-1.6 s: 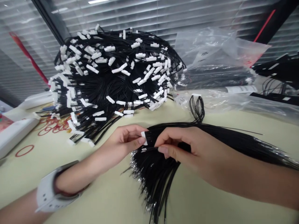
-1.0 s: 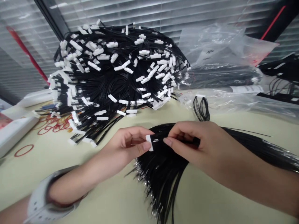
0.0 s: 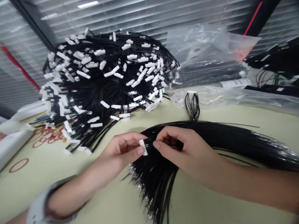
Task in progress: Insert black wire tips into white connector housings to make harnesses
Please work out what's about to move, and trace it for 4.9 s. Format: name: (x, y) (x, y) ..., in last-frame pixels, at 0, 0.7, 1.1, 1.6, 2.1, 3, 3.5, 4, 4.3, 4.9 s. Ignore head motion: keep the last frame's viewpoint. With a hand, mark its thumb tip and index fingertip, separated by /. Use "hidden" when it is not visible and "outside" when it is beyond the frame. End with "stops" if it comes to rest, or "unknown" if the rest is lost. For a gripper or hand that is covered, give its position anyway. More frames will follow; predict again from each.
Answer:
white connector housing with black wires: (143, 147) (145, 149) (144, 147) (143, 151) (144, 155) (143, 155) (143, 150) stops
black wire with metal tip: (152, 144) (154, 147) (153, 144) (153, 154) (154, 158) (155, 154) (154, 152) (154, 148) (154, 149) (154, 151)
left hand: (147, 148)/(150, 141) (150, 149)/(150, 141) (147, 146)/(148, 140) (148, 149)/(149, 144) (146, 154)/(149, 149) (147, 154)/(149, 148) (147, 150)/(148, 143) stops
right hand: (158, 144)/(159, 151) (161, 149)/(161, 154) (160, 145)/(159, 151) (162, 149)/(158, 156) (163, 156)/(158, 162) (166, 154)/(161, 160) (162, 154)/(161, 157) (162, 149)/(161, 154) (161, 149)/(162, 155) (160, 151)/(162, 157)

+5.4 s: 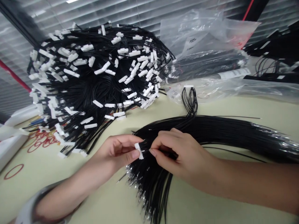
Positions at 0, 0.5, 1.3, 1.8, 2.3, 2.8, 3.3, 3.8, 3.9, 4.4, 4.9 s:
white connector housing with black wires: (139, 151) (141, 152) (142, 153) (142, 155) (148, 152) (142, 153) (143, 150) (138, 149) (139, 150) (140, 151) (140, 148)
black wire with metal tip: (148, 150) (150, 150) (148, 152) (148, 154) (155, 148) (147, 151) stops
left hand: (141, 151)/(143, 142) (144, 153)/(146, 143) (144, 154)/(147, 145) (145, 157)/(149, 149) (150, 153)/(152, 149) (141, 154)/(149, 148) (140, 151)/(149, 151) (141, 150)/(145, 145) (141, 151)/(145, 146) (141, 152)/(145, 147) (144, 151)/(148, 142)
right hand: (155, 150)/(158, 156) (157, 153)/(161, 156) (156, 154)/(159, 157) (153, 153)/(156, 159) (160, 146)/(165, 154) (154, 151)/(158, 158) (153, 146)/(160, 154) (154, 145)/(158, 151) (154, 146)/(158, 151) (153, 148)/(157, 152) (152, 150)/(154, 153)

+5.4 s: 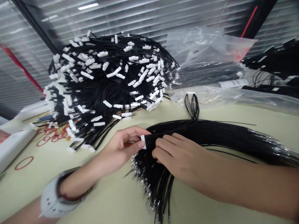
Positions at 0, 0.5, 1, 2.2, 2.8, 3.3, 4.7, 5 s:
white connector housing with black wires: (143, 142) (141, 142) (141, 142) (145, 150) (148, 153) (147, 151) (143, 149) (141, 143)
black wire with metal tip: hidden (150, 145) (154, 143) (154, 149) (154, 150) (155, 150) hidden hidden
left hand: (146, 141)/(151, 135) (144, 141)/(149, 129) (145, 141)/(149, 131) (150, 148)/(153, 136) (151, 153)/(152, 139) (150, 149)/(150, 138) (143, 150)/(146, 141) (145, 141)/(149, 138)
right hand: (174, 162)/(160, 158) (160, 147)/(153, 148) (161, 143)/(161, 148) (161, 147)/(161, 152) (160, 149)/(160, 153) (159, 147)/(159, 151) (159, 169)/(156, 172) (156, 171)/(156, 176)

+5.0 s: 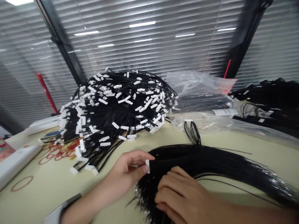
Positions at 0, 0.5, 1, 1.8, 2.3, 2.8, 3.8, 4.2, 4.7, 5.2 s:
white connector housing with black wires: (148, 166) (147, 166) (147, 164) (148, 167) (149, 171) (149, 172) (149, 171) (149, 171) stops
black wire with metal tip: hidden hidden (158, 169) (161, 172) (161, 171) (161, 171) (159, 176) stops
left hand: (152, 165)/(155, 162) (154, 165)/(155, 160) (152, 164)/(153, 158) (152, 165)/(154, 158) (153, 169)/(154, 162) (153, 167)/(152, 160) (153, 169)/(153, 161) (151, 169)/(153, 160) (154, 169)/(155, 162) (153, 172)/(155, 164)
right hand: (163, 197)/(162, 205) (162, 191)/(161, 198) (163, 170)/(165, 175) (172, 171)/(173, 179) (171, 170)/(171, 179) (170, 170)/(171, 178) (165, 177)/(169, 183) (163, 178)/(169, 183) (163, 175)/(169, 181) (166, 177)/(169, 183)

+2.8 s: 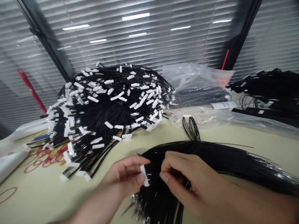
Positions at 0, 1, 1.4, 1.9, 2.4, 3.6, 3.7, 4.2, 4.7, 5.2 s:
white connector housing with black wires: (145, 175) (145, 174) (145, 174) (147, 175) (146, 176) (148, 173) (148, 173) (149, 177) (145, 167) (147, 174)
black wire with metal tip: (158, 175) (156, 178) (155, 180) (156, 181) (156, 181) (159, 177) (158, 177) (156, 180) stops
left hand: (149, 171)/(149, 162) (150, 171)/(150, 162) (148, 172)/(149, 162) (150, 172)/(152, 163) (150, 174)/(152, 166) (152, 173)/(154, 163) (151, 173)/(153, 163) (154, 175)/(154, 164) (148, 166)/(149, 157) (150, 174)/(154, 165)
right hand: (168, 172)/(170, 182) (162, 180)/(168, 186) (161, 181)/(168, 186) (161, 178)/(167, 184) (164, 179)/(168, 186) (165, 175)/(171, 183) (163, 176)/(169, 183) (162, 176)/(168, 182) (164, 177)/(165, 181) (163, 181)/(163, 183)

